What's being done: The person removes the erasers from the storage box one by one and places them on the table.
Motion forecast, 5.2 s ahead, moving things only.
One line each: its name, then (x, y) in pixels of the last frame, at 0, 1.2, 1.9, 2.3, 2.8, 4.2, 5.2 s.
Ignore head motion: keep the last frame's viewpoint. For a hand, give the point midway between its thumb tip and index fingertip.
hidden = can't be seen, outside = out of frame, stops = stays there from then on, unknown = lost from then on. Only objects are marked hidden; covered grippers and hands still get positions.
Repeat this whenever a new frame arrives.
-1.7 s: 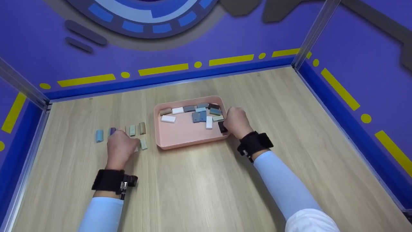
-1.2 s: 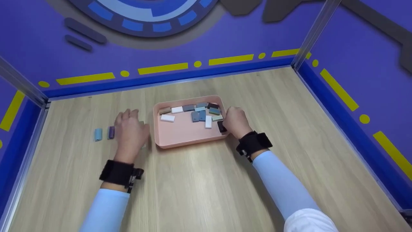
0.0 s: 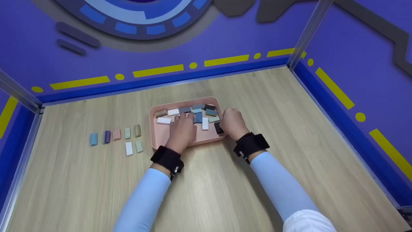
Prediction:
gray-blue eraser: hidden hidden (141, 119) (120, 132) hidden (118, 151) (118, 151)
left hand: (197, 123) (185, 129) (145, 119) (123, 136) (121, 146) (170, 121) (169, 124)

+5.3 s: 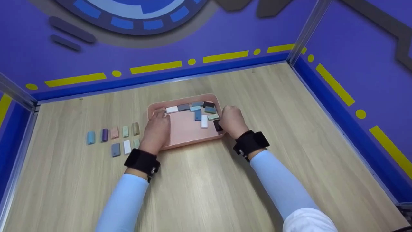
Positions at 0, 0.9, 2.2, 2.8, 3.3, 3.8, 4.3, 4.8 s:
white eraser: hidden (168, 125) (107, 133) (105, 143) (105, 147) (105, 151) stops
left hand: (168, 122) (170, 128) (111, 135) (108, 150) (114, 141) (175, 115) (210, 120) (210, 124)

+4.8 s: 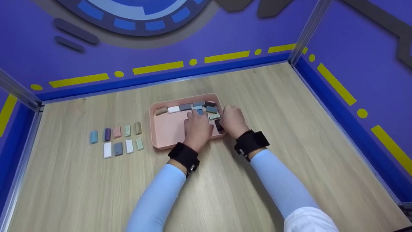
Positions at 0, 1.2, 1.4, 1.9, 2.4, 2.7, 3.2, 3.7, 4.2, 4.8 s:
white eraser: hidden (183, 118) (167, 113) (115, 124) (96, 141) (95, 143) (97, 148) (95, 153) stops
left hand: (211, 123) (184, 122) (170, 115) (119, 124) (99, 143) (98, 146) (101, 154) (120, 124) (154, 122) (155, 129)

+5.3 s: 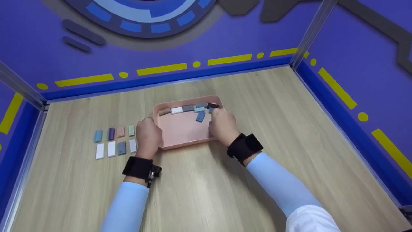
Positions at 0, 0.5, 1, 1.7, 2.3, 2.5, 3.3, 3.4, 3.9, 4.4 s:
black eraser: hidden hidden hidden (213, 124) (245, 107) (248, 109) (244, 107) (244, 107) (245, 109) (247, 110)
right hand: (217, 122) (216, 125) (217, 128) (219, 127) (247, 111) (251, 115) (249, 111) (249, 112) (245, 107) (213, 115)

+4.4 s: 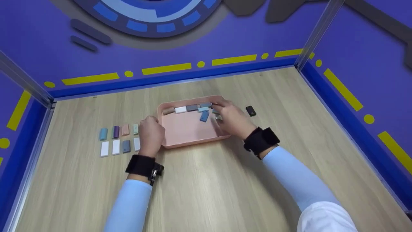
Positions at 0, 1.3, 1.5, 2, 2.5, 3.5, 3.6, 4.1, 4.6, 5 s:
pale green eraser: (219, 117) (212, 119) (212, 120) (227, 106) (255, 101) (258, 107) stops
right hand: (216, 115) (215, 126) (214, 127) (229, 109) (258, 104) (261, 108) (261, 105) (222, 101) (203, 114) (204, 116)

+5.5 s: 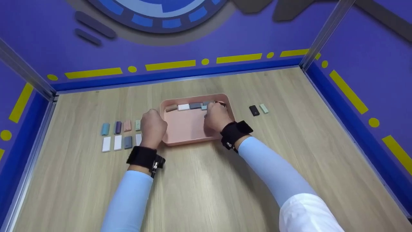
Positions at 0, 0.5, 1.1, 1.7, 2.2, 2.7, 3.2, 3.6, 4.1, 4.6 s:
blue eraser: (206, 116) (219, 107) (262, 98) (270, 103) (269, 103) (271, 106) stops
right hand: (210, 117) (223, 115) (264, 100) (272, 106) (273, 102) (230, 100) (212, 112) (217, 113) (220, 118) (221, 118)

